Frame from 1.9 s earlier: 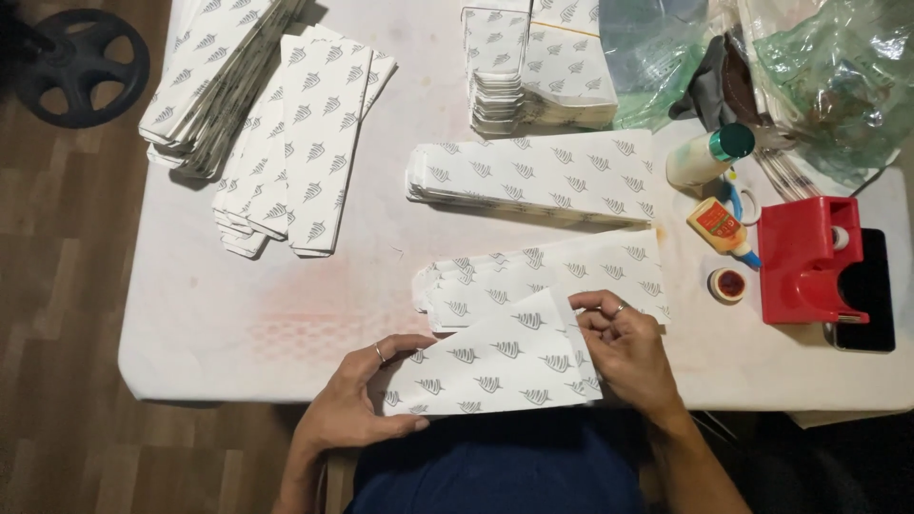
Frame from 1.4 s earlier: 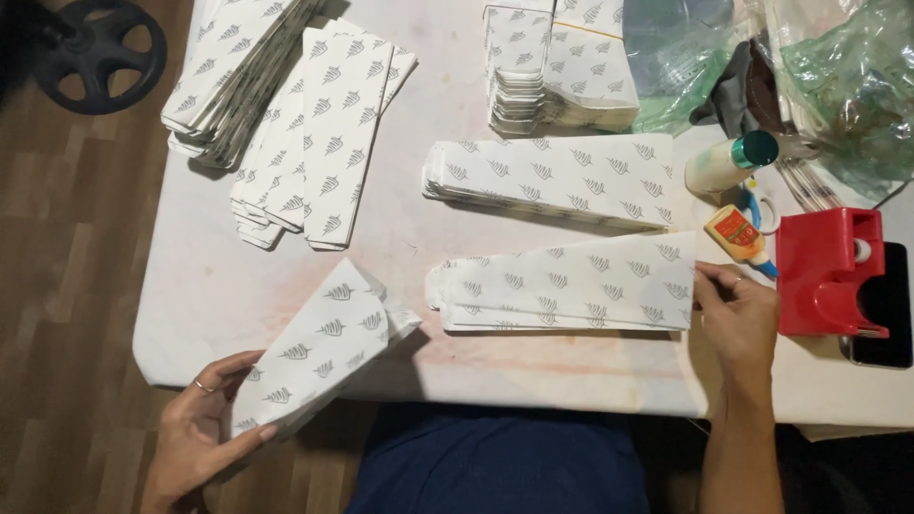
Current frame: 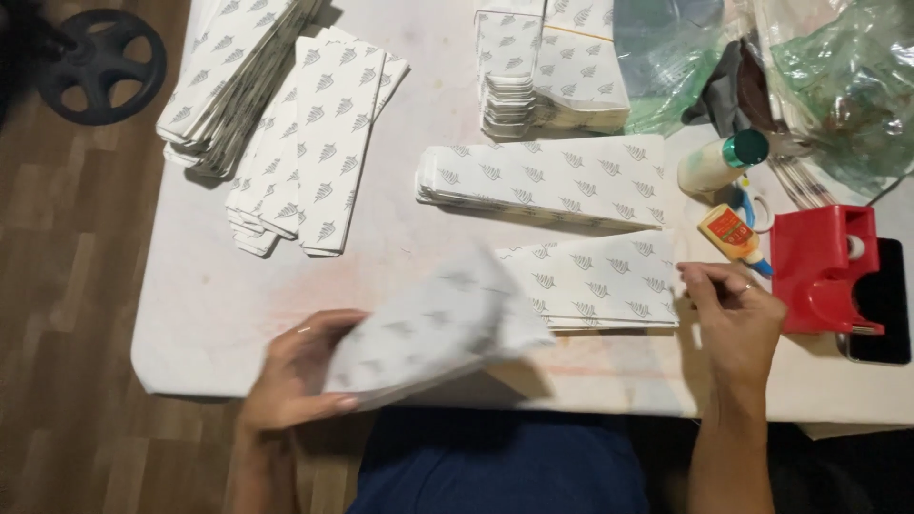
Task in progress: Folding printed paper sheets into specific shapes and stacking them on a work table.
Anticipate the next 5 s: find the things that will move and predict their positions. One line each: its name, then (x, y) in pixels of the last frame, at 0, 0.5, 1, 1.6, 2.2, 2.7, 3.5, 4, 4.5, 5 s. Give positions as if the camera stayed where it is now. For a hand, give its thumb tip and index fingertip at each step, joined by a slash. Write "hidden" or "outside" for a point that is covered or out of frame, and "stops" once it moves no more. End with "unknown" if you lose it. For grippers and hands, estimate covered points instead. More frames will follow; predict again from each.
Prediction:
bunch of leaf-printed paper sleeves: (426, 331) (575, 280) (550, 283) (545, 288) (545, 288) (545, 288) hidden hidden hidden hidden
bunch of leaf-printed paper sleeves: (337, 146) (337, 146) (337, 146) (337, 146) (337, 146) (328, 128) (524, 325) (512, 341) (303, 331) (498, 359)
left hand: (355, 404)/(359, 319) (535, 330)/(527, 256) (504, 329)/(531, 247) (546, 312)/(540, 251) (443, 236)/(414, 192) (335, 185)/(281, 144) (427, 378)/(461, 311) (426, 395)/(449, 317) (250, 412)/(205, 434) (422, 407)/(437, 335)
right hand: (691, 268)/(688, 264) (669, 288)/(655, 284) (576, 343)/(557, 245) (555, 314)/(546, 258) (623, 313)/(650, 242) (670, 308)/(672, 249) (605, 291)/(608, 271) (591, 312)/(586, 294) (675, 283)/(671, 277) (576, 331)/(577, 317)

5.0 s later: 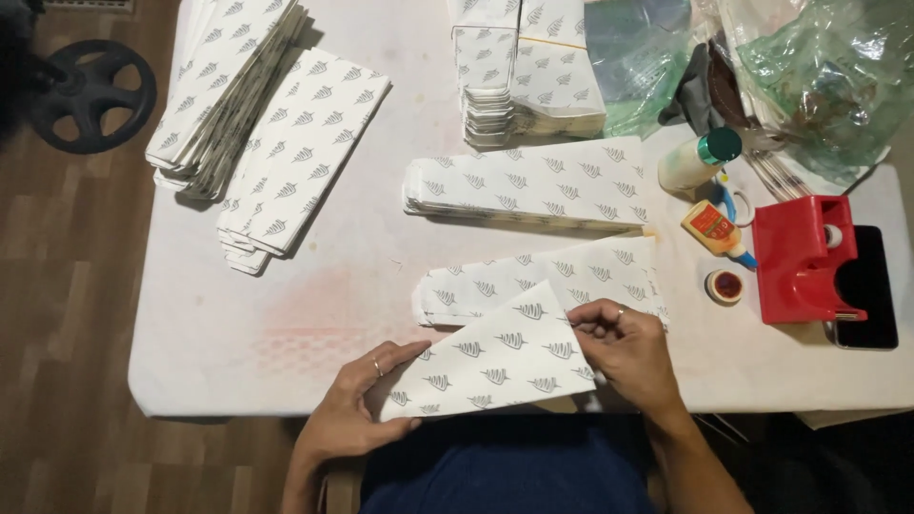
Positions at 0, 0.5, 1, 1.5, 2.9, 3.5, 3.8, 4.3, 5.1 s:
bunch of leaf-printed paper sleeves: (488, 364) (407, 360) (433, 370) (468, 364) (336, 366) (479, 370) (470, 369) (327, 364) (391, 368)
left hand: (417, 416)/(429, 344) (344, 428)/(347, 356) (367, 431)/(372, 357) (401, 419)/(413, 348) (287, 445)/(278, 370) (414, 427)/(421, 354) (407, 424)/(415, 354) (283, 447)/(267, 373) (341, 431)/(338, 359)
right hand: (567, 333)/(566, 319) (629, 301)/(636, 280) (554, 344)/(555, 320) (570, 342)/(570, 318) (647, 288)/(656, 270) (561, 341)/(561, 327) (579, 333)/(581, 308) (689, 267)/(684, 252) (636, 305)/(634, 289)

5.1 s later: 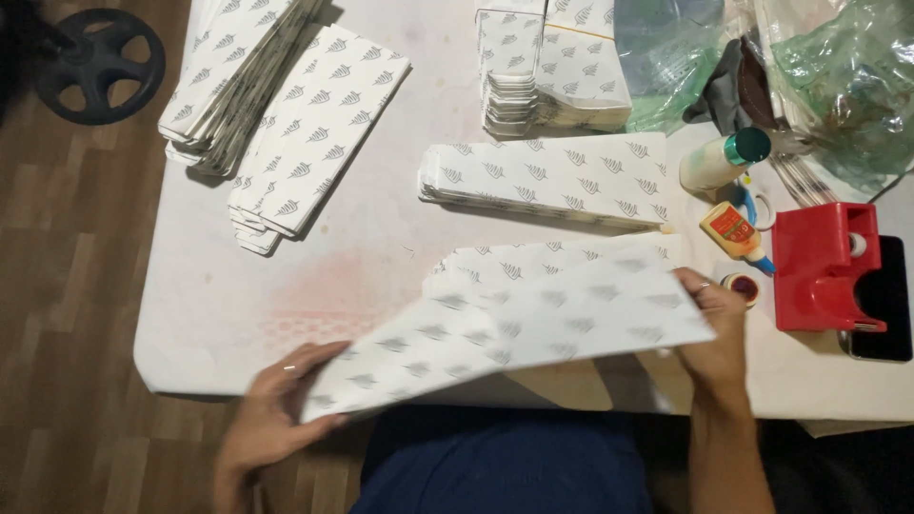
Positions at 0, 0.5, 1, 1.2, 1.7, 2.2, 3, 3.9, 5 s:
bunch of leaf-printed paper sleeves: (403, 357) (441, 366) (472, 363) (379, 358) (435, 363) (463, 363) (484, 352) (547, 285) (546, 287)
left hand: (349, 416)/(348, 344) (378, 422)/(379, 349) (412, 418)/(417, 346) (328, 423)/(322, 352) (374, 424)/(376, 350) (405, 417)/(408, 345) (414, 405)/(419, 332) (488, 324)/(528, 237) (409, 217)/(388, 176)
right hand: (651, 305)/(651, 289) (593, 323)/(593, 305) (588, 330)/(582, 310) (672, 297)/(671, 272) (584, 330)/(584, 313) (598, 326)/(600, 311) (572, 332)/(574, 324) (590, 331)/(561, 248) (622, 315)/(646, 249)

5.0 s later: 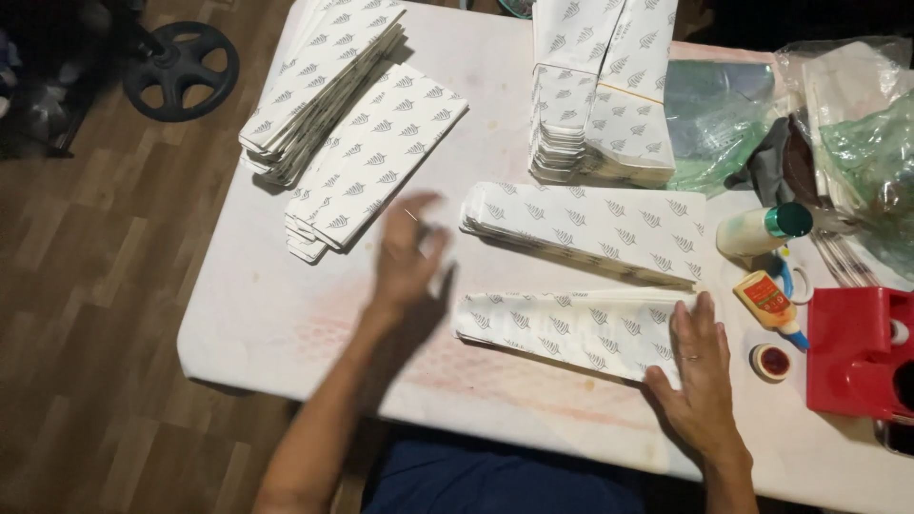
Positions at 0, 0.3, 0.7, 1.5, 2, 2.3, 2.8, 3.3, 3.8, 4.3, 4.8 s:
bunch of leaf-printed paper sleeves: (383, 157) (386, 154) (436, 201) (544, 379) (336, 335) (502, 385) (506, 390) (430, 375) (526, 399) (348, 362) (522, 403)
left hand: (450, 243)/(436, 202) (403, 184)/(358, 130) (413, 290)/(379, 205) (476, 435)/(492, 341) (288, 429)/(280, 405) (434, 456)/(451, 356) (442, 454)/(456, 353) (368, 452)/(377, 347) (460, 455)/(482, 357) (294, 446)/(297, 353) (456, 459)/(479, 359)
right hand: (648, 366)/(679, 304) (694, 366)/(706, 322) (710, 332)/(716, 316) (623, 356)/(619, 337) (710, 335)/(705, 333) (613, 376)/(617, 347) (652, 362)/(656, 346) (681, 347)/(681, 339) (619, 381)/(617, 360) (725, 347)/(732, 328) (607, 389)/(609, 368)

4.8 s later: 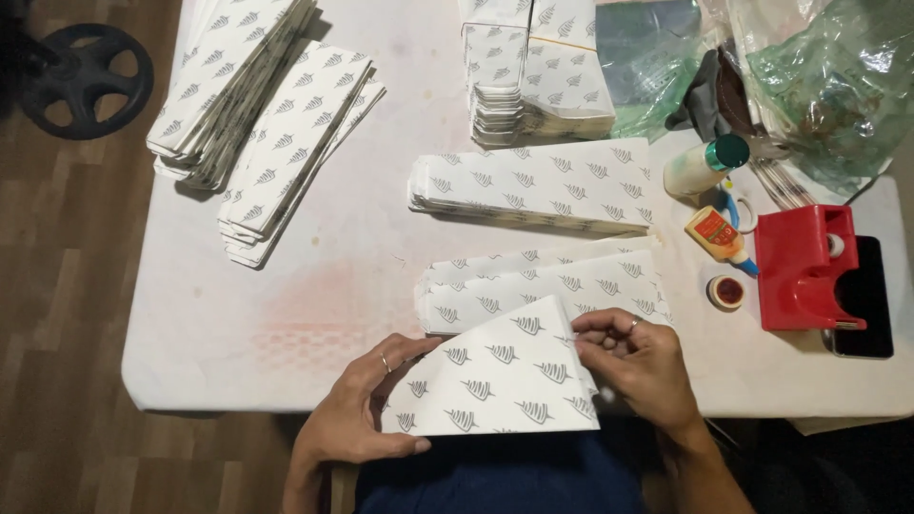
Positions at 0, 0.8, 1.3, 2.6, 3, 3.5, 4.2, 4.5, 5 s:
bunch of leaf-printed paper sleeves: (488, 377) (374, 370) (482, 377) (366, 370) (388, 377) (487, 385) (373, 389) (477, 393) (333, 378)
left hand: (431, 443)/(441, 340) (327, 459)/(321, 350) (422, 445)/(432, 340) (324, 442)/(320, 350) (338, 455)/(336, 354) (435, 437)/(444, 344) (324, 467)/(323, 369) (421, 449)/(430, 352) (286, 455)/(282, 362)
right hand: (575, 347)/(575, 327) (625, 306)/(622, 295) (581, 341)/(574, 316) (657, 312)/(673, 280) (647, 297)/(639, 294) (587, 341)/(580, 318) (653, 300)/(642, 294) (560, 353)/(556, 347) (665, 301)/(678, 272)

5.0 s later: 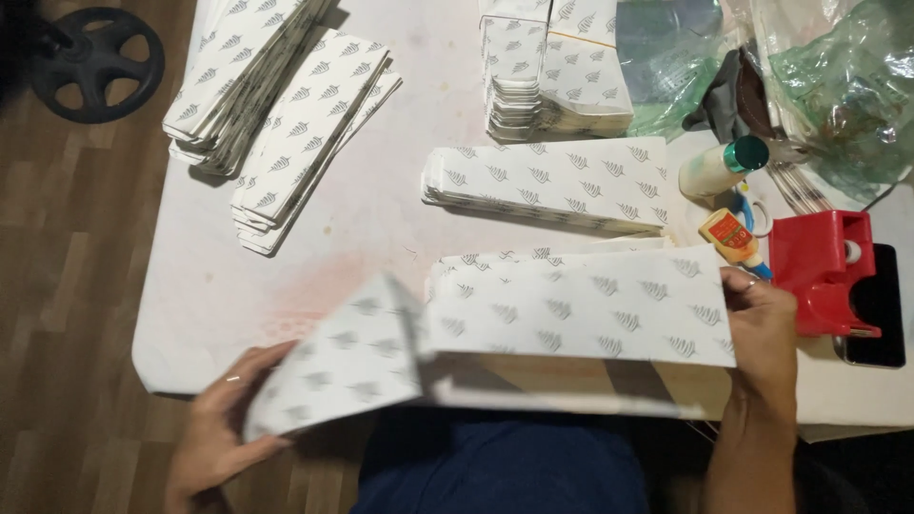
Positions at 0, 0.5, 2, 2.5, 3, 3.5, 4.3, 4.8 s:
bunch of leaf-printed paper sleeves: (343, 364) (458, 358) (510, 344) (317, 331) (547, 266) (557, 275) (552, 282) (545, 288)
left hand: (294, 438)/(293, 346) (407, 426)/(417, 331) (451, 404)/(462, 313) (270, 405)/(252, 317) (484, 346)/(494, 225) (519, 351)/(554, 232) (561, 321)/(539, 237) (523, 299)/(521, 245)
right hand: (677, 300)/(691, 271) (658, 315)/(638, 293) (590, 329)/(587, 316) (666, 292)/(667, 271) (677, 286)/(670, 276) (629, 290)/(650, 243) (566, 346)/(573, 237) (598, 298)/(611, 248)

